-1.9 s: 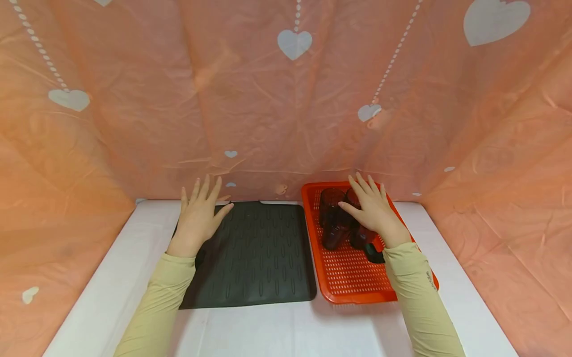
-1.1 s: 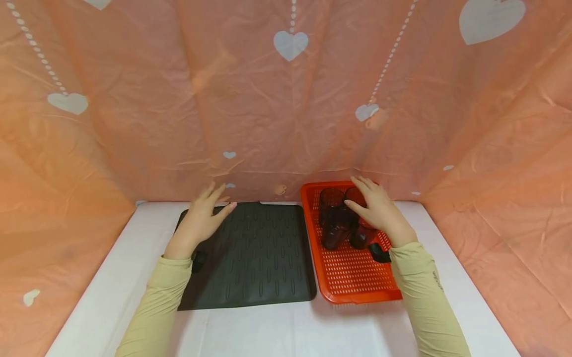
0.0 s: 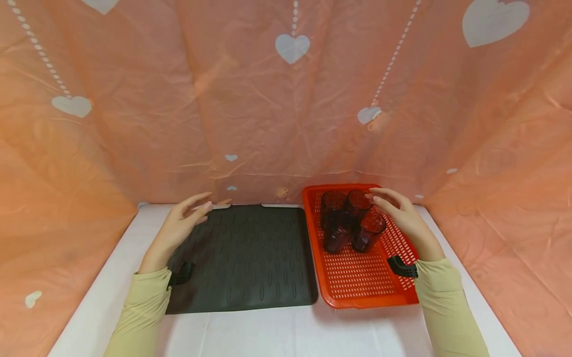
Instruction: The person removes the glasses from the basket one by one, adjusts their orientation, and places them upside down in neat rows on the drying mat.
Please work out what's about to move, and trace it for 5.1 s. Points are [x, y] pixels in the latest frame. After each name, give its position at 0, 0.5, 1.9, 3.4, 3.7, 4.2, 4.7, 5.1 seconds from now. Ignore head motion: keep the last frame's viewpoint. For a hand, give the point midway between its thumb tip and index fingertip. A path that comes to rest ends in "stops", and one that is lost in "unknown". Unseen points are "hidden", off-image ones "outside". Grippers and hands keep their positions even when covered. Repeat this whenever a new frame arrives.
dark purple translucent glass: [368, 232] [368, 232] [368, 232] [366, 230] [366, 230] [371, 229] [380, 221] [384, 212]
left hand: [209, 198] [204, 202] [204, 215] [224, 211] [229, 210] [235, 210] stops
right hand: [368, 195] [377, 201] [375, 208] [362, 221] [363, 221] [372, 220] [382, 213] [384, 203]

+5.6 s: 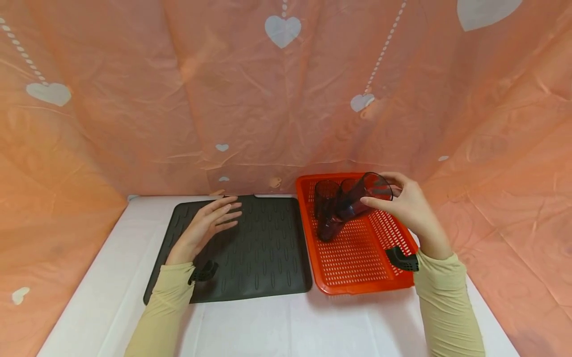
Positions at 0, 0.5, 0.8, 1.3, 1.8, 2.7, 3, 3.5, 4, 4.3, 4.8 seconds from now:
dark purple translucent glass: [362, 196] [346, 193] [332, 194] [320, 195] [307, 197] [287, 201] [284, 203] [280, 205] stops
left hand: [230, 202] [230, 203] [232, 203] [234, 203] [238, 203] [251, 208] [256, 209] [261, 209] stops
right hand: [367, 185] [352, 182] [342, 184] [329, 186] [318, 189] [301, 191] [298, 193] [294, 195] stops

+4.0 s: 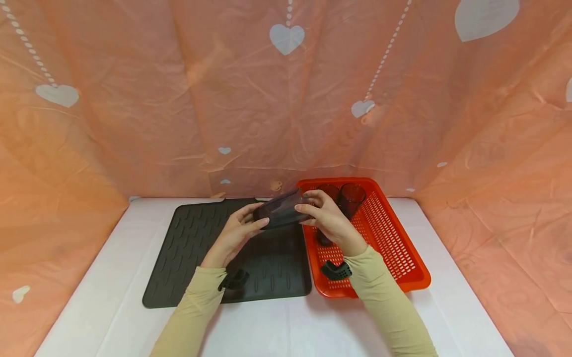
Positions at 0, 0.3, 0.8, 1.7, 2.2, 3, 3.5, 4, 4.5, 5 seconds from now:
dark purple translucent glass: [281, 210] [280, 211] [280, 211] [275, 213] [272, 213] [253, 215] [237, 214] [226, 216] [217, 219] [206, 222]
left hand: [263, 212] [263, 215] [261, 215] [255, 215] [251, 214] [233, 217] [217, 217] [206, 220] [195, 220] [184, 225]
right hand: [297, 200] [297, 203] [296, 201] [294, 205] [298, 200] [314, 197] [325, 195] [335, 194] [344, 194] [347, 194]

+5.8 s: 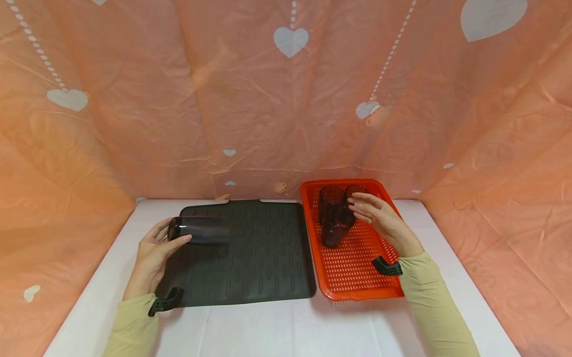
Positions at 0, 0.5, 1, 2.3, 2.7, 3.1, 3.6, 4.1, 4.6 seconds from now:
dark purple translucent glass: [199, 231] [187, 237] [179, 237] stops
left hand: [179, 228] [166, 235] [158, 234] [166, 226] stops
right hand: [352, 198] [350, 201] [350, 200] [348, 201] [347, 201] [347, 202] [346, 204] stops

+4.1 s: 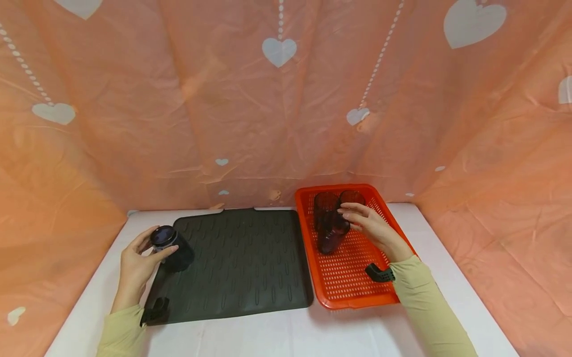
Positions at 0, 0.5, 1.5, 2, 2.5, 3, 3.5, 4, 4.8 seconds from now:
right hand: [340, 210] [338, 213] [333, 222] [334, 225] [334, 225] [334, 226] [333, 226] [334, 226] [343, 224]

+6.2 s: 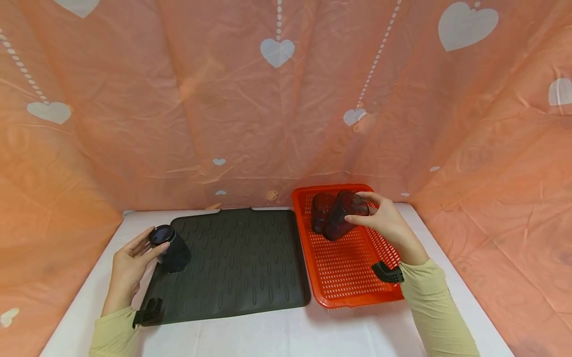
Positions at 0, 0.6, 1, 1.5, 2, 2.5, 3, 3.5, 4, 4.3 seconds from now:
dark purple translucent glass: [344, 216] [329, 209] [320, 206] [312, 202] [302, 204] [291, 207] [284, 210] [281, 212] [278, 213] [275, 214]
right hand: [347, 206] [335, 198] [326, 195] [322, 191] [311, 193] [300, 196] [293, 198] [289, 200] [287, 201] [283, 202]

